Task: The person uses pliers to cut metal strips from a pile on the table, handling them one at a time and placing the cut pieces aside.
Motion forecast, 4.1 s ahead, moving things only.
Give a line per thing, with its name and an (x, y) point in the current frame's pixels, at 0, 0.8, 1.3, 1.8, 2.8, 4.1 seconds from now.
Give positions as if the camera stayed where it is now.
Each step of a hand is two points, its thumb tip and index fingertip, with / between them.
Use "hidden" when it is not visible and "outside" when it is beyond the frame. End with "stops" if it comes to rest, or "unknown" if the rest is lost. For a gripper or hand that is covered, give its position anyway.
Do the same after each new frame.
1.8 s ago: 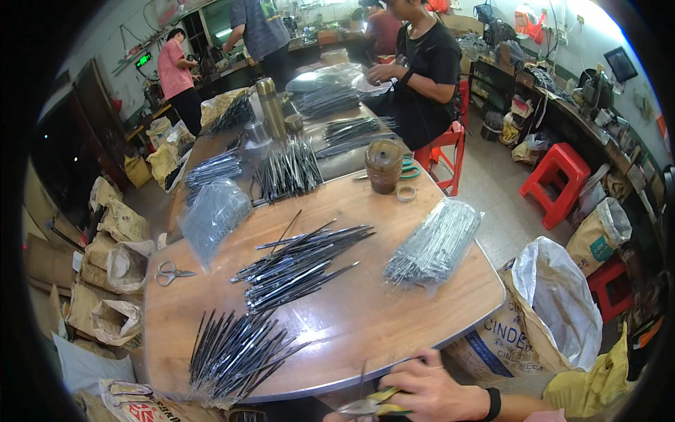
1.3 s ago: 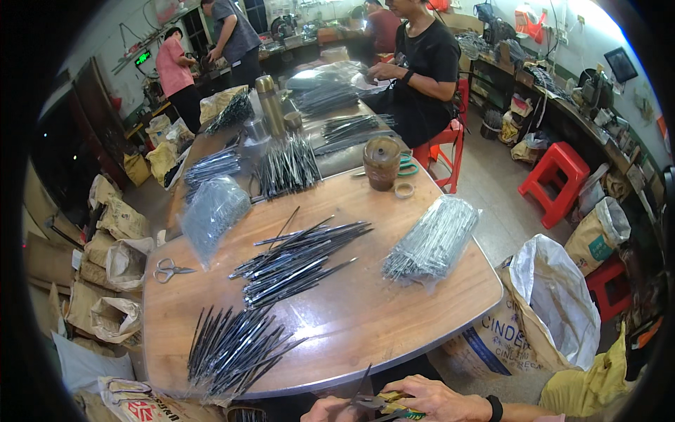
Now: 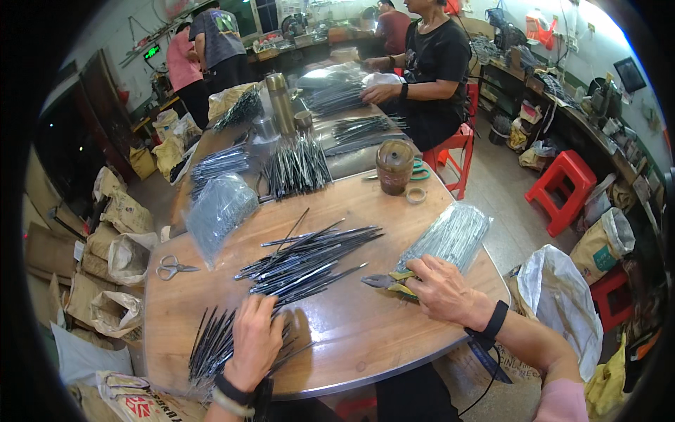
yellow and green handled pliers: (394, 283) (390, 304) (392, 306) (392, 306) (389, 309) (473, 239)
left hand: (280, 316)/(276, 306) (281, 312)/(280, 299) (282, 312)/(280, 299) (281, 313)/(279, 299) (274, 311)/(274, 305) (301, 339)/(303, 338)
right hand: (418, 291)/(412, 285) (417, 310)/(410, 303) (418, 312)/(411, 305) (418, 313)/(411, 306) (416, 315)/(406, 308) (461, 268)/(462, 258)

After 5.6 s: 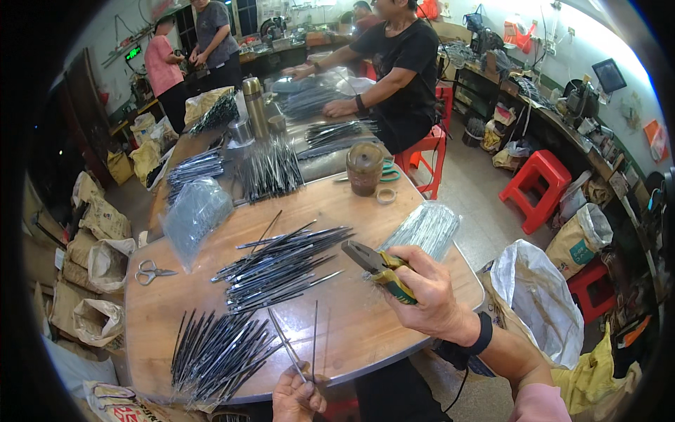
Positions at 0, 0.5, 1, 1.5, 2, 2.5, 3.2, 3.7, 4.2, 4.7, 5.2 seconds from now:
yellow and green handled pliers: (381, 270) (393, 311) (366, 354) (375, 350) (371, 355) (370, 355) (367, 356) (353, 339) (348, 323) stops
pair of thin dark metal strips: (299, 350) (307, 355) (307, 363) (292, 369) (290, 371) (291, 373) (292, 371) (280, 360) (276, 350) stops
thin silver wire: hidden (380, 340) (337, 390) (337, 390) (335, 394) (335, 395) (337, 395) (327, 380) (319, 369) stops
left hand: (313, 383)/(309, 365) (317, 394)/(321, 384) (327, 399)/(332, 393) (313, 404)/(314, 403) (310, 407)/(310, 401) (311, 408)/(309, 401) (312, 408)/(309, 403) (305, 395)/(304, 391) (299, 380)/(298, 372) stops
right hand: (387, 286)/(391, 276) (377, 349)/(371, 338) (349, 383)/(348, 379) (357, 378)/(355, 375) (356, 383)/(357, 378) (358, 382)/(358, 380) (356, 387)/(353, 379) (347, 371)/(344, 364) (344, 353)/(342, 350) stops

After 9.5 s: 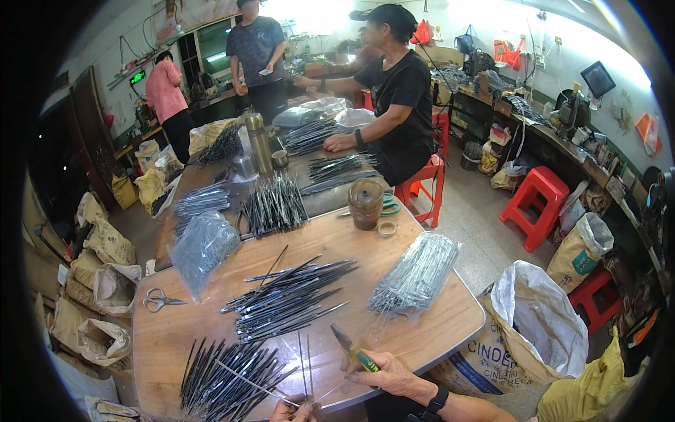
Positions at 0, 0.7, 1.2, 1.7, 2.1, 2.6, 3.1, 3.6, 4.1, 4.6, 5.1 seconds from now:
yellow and green handled pliers: (354, 350) (359, 351) (366, 347) (367, 344) (368, 345) (359, 344) stops
pair of thin dark metal strips: (287, 375) (289, 376) (310, 367) stops

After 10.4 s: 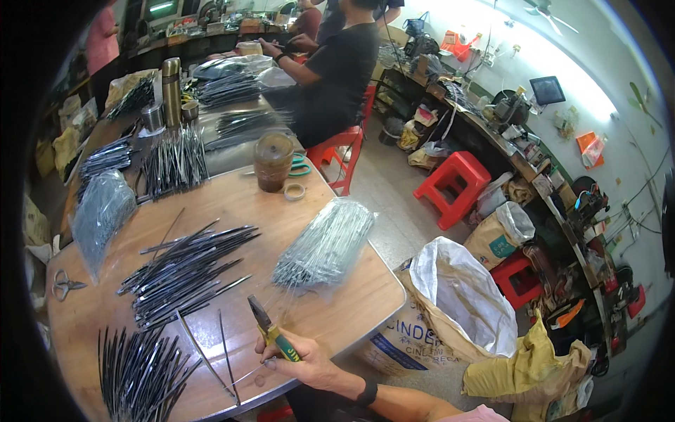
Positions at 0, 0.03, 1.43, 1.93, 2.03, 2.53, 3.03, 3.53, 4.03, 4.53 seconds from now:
right hand: (270, 366)/(267, 360) (270, 366)/(267, 361) (267, 360)/(267, 353) (264, 363)/(264, 356) (264, 364)/(264, 355) (261, 366)/(257, 357) (273, 359)/(272, 352) (270, 361)/(263, 346) (272, 359)/(266, 346) (274, 358)/(274, 354)

